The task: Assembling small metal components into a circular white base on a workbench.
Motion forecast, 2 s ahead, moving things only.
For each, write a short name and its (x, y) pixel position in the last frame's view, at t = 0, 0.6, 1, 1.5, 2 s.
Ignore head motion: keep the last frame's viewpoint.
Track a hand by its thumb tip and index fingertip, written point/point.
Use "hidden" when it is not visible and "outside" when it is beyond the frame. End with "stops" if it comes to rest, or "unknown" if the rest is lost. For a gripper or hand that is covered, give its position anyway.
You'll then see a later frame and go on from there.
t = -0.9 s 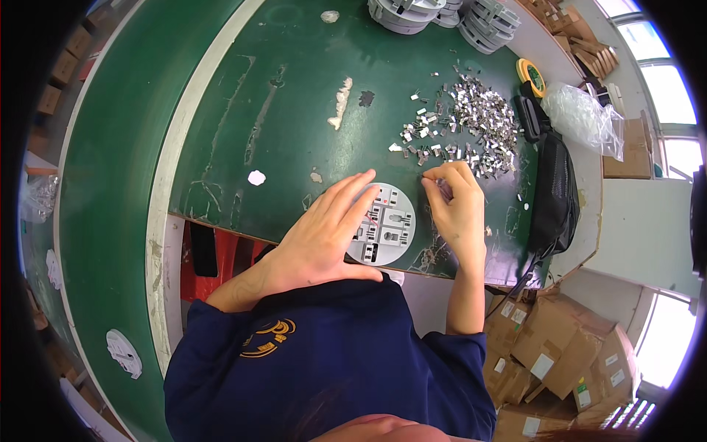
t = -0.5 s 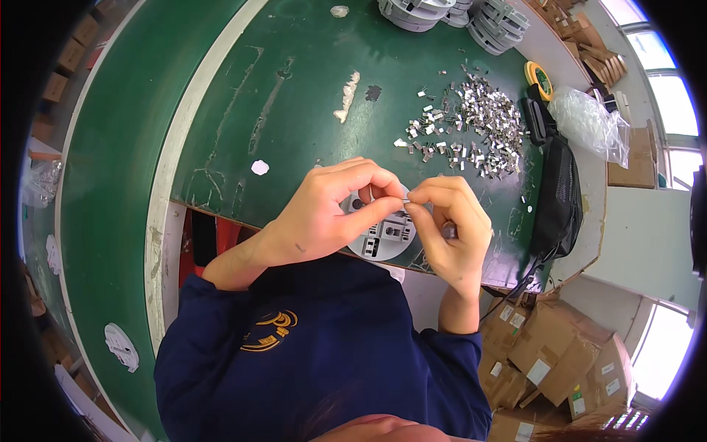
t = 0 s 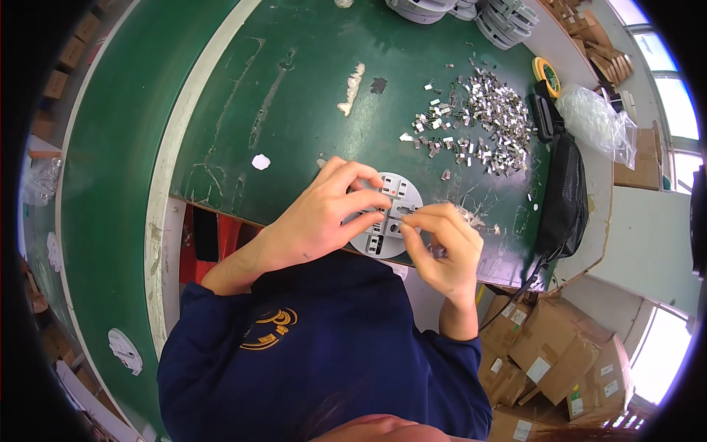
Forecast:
small metal clip: (395, 218) (388, 218) (388, 215) (381, 211) (379, 205)
left hand: (377, 218)/(382, 208) (378, 220)/(380, 211) (373, 219)/(377, 211) (368, 215)/(368, 206) (367, 211)/(369, 200)
right hand: (404, 225)/(408, 218) (390, 224)/(398, 220) (396, 220)/(400, 214) (390, 217)/(392, 213) (391, 222)/(387, 215)

